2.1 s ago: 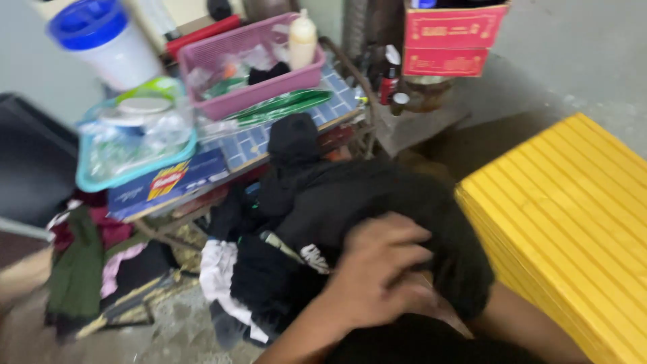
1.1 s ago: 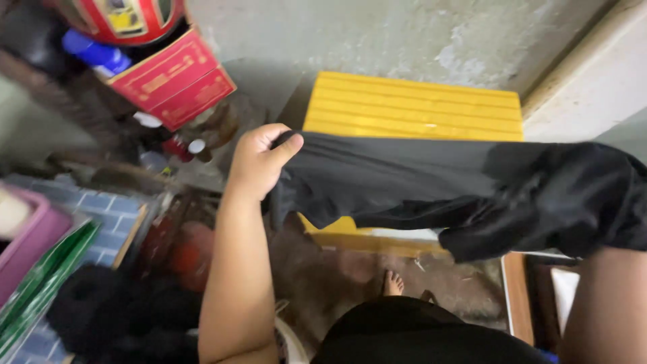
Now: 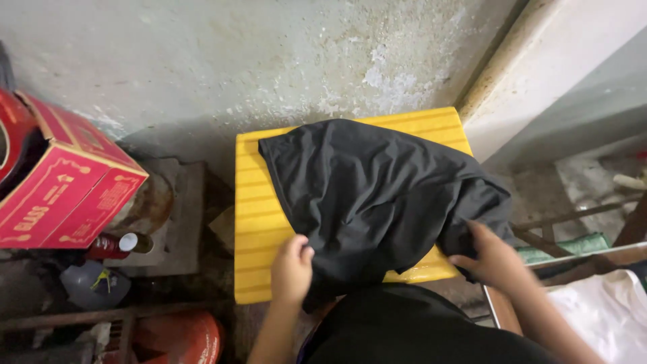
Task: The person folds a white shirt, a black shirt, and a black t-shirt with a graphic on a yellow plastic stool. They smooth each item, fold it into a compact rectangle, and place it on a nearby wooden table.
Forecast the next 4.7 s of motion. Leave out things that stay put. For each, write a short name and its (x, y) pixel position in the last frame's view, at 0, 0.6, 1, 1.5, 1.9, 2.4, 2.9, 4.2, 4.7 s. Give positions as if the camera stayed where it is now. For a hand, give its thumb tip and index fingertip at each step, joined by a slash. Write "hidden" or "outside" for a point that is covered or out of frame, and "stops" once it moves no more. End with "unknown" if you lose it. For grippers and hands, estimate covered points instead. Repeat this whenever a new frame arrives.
black t-shirt with white slogan text: (379, 197) (388, 186) (381, 185) (372, 186) (369, 190) (372, 189) stops
left hand: (310, 250)/(301, 236) (233, 191)/(232, 189) (269, 195)/(262, 189) (283, 202)/(271, 187) (244, 203)/(243, 195) (263, 192)/(257, 185) (304, 214)/(289, 181) (280, 248)/(274, 233) (294, 234)/(294, 227)
right hand: (463, 253)/(477, 223) (603, 157)/(602, 158) (503, 177)/(507, 164) (442, 203)/(457, 182) (518, 190)/(515, 182) (501, 192)/(504, 174) (500, 197)/(508, 182) (568, 183)/(568, 183) (471, 250)/(471, 195)

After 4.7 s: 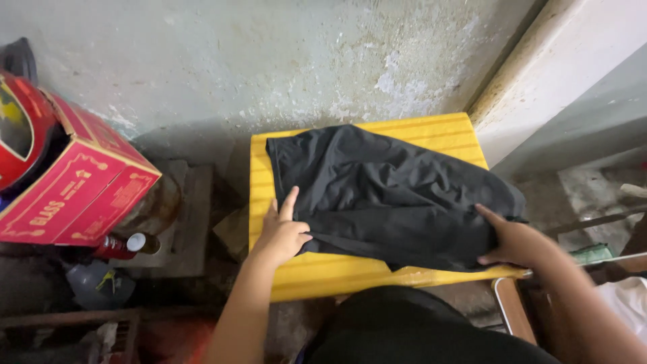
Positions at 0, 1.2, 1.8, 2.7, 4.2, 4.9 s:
black t-shirt with white slogan text: (389, 197) (383, 81) (378, 159) (363, 184) (367, 207) (364, 206)
left hand: (308, 238)/(308, 230) (226, 34)/(224, 27) (241, 195)/(244, 191) (230, 232)/(228, 227) (236, 241)/(218, 246) (420, 169)/(414, 155)
right hand: (485, 258)/(485, 203) (546, 50)/(552, 42) (526, 200)/(518, 187) (533, 214)/(516, 199) (507, 215)/(512, 216) (465, 152)/(464, 145)

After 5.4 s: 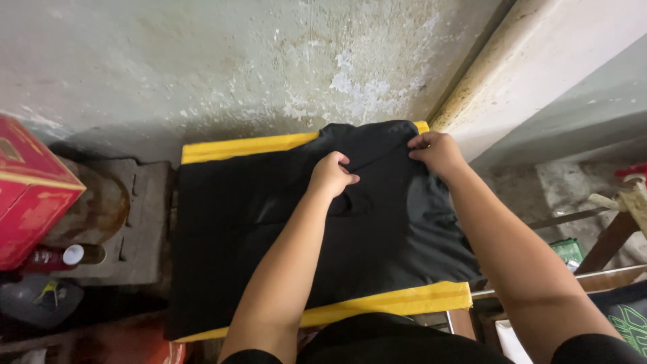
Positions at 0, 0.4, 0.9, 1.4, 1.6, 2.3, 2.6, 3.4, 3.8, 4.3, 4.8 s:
black t-shirt with white slogan text: (329, 227) (328, 226) (328, 226) (325, 231) (322, 227) (312, 265) (323, 259) (308, 263) (323, 259) (323, 263) (326, 248)
left hand: (356, 179)/(346, 163) (379, 222)/(392, 209) (294, 221)/(294, 212) (165, 202)/(158, 191) (168, 191)/(167, 167) (146, 269)/(162, 264) (201, 291)/(205, 271) (367, 258)/(371, 227) (382, 261)/(357, 220) (317, 242)/(305, 225) (168, 227)/(173, 238)
right hand: (412, 156)/(413, 144) (476, 231)/(467, 226) (441, 146)/(445, 142) (374, 130)/(382, 118) (379, 123)/(375, 112) (477, 240)/(479, 242) (461, 281)/(460, 275) (444, 237)/(440, 210) (462, 193)/(474, 183) (432, 207)/(444, 190) (356, 260)/(357, 226)

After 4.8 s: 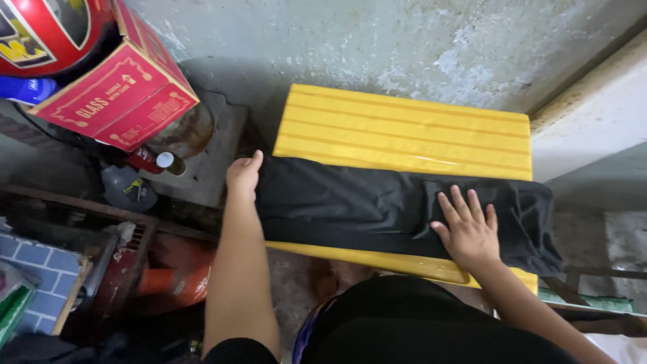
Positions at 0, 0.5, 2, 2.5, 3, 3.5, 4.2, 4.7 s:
black t-shirt with white slogan text: (399, 210) (390, 210) (398, 193) (399, 196) (448, 190) (463, 201) (450, 195) (414, 167)
left hand: (258, 152)/(257, 165) (258, 170)/(260, 179) (376, 194)/(371, 160) (316, 195)/(314, 166) (416, 232)/(423, 160) (413, 198)/(404, 175) (419, 186)/(431, 150) (421, 235)/(426, 225)
right hand: (433, 225)/(442, 194) (432, 223)/(443, 193) (393, 202)/(408, 174) (396, 200)/(407, 177) (420, 181)/(413, 165) (495, 200)/(519, 172) (466, 204)/(474, 191) (484, 145)/(422, 135)

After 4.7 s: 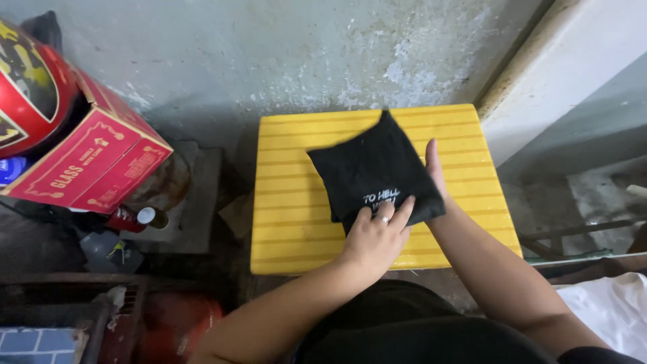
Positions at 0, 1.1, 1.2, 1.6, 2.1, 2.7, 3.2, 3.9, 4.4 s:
black t-shirt with white slogan text: (376, 174) (506, 264) (561, 286) outside outside (636, 310) stops
left hand: (400, 235)/(402, 224) (482, 243)/(495, 226) (535, 260)/(554, 243) outside (614, 309)/(629, 293) (445, 206)/(442, 197) outside outside outside
right hand: (433, 140)/(379, 143) (537, 297)/(548, 277) (589, 326)/(608, 307) outside (646, 358)/outside (539, 219)/(546, 197) (280, 351)/(303, 354) outside outside

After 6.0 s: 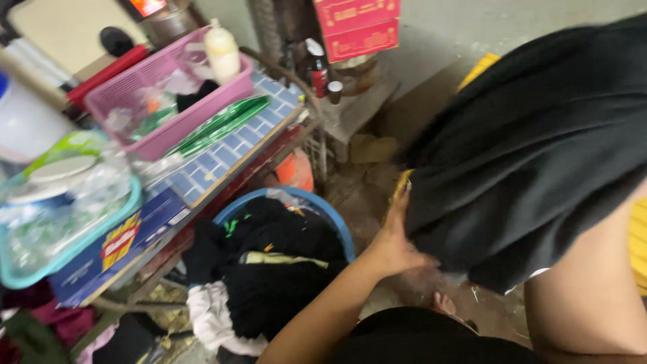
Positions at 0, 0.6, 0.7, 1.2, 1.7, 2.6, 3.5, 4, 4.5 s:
black t-shirt with large white graphic: (526, 162) (565, 126) (574, 124) (555, 183) (558, 211) (612, 195) (604, 195) (614, 178) (631, 176)
left hand: (434, 257)/(406, 193) (412, 77)/(400, 94) (422, 53)/(415, 70) (437, 88)/(422, 94) (528, 161)/(533, 128) (521, 168)/(522, 156) (548, 185)/(567, 171) (551, 143)/(560, 135) (537, 139)/(543, 135)

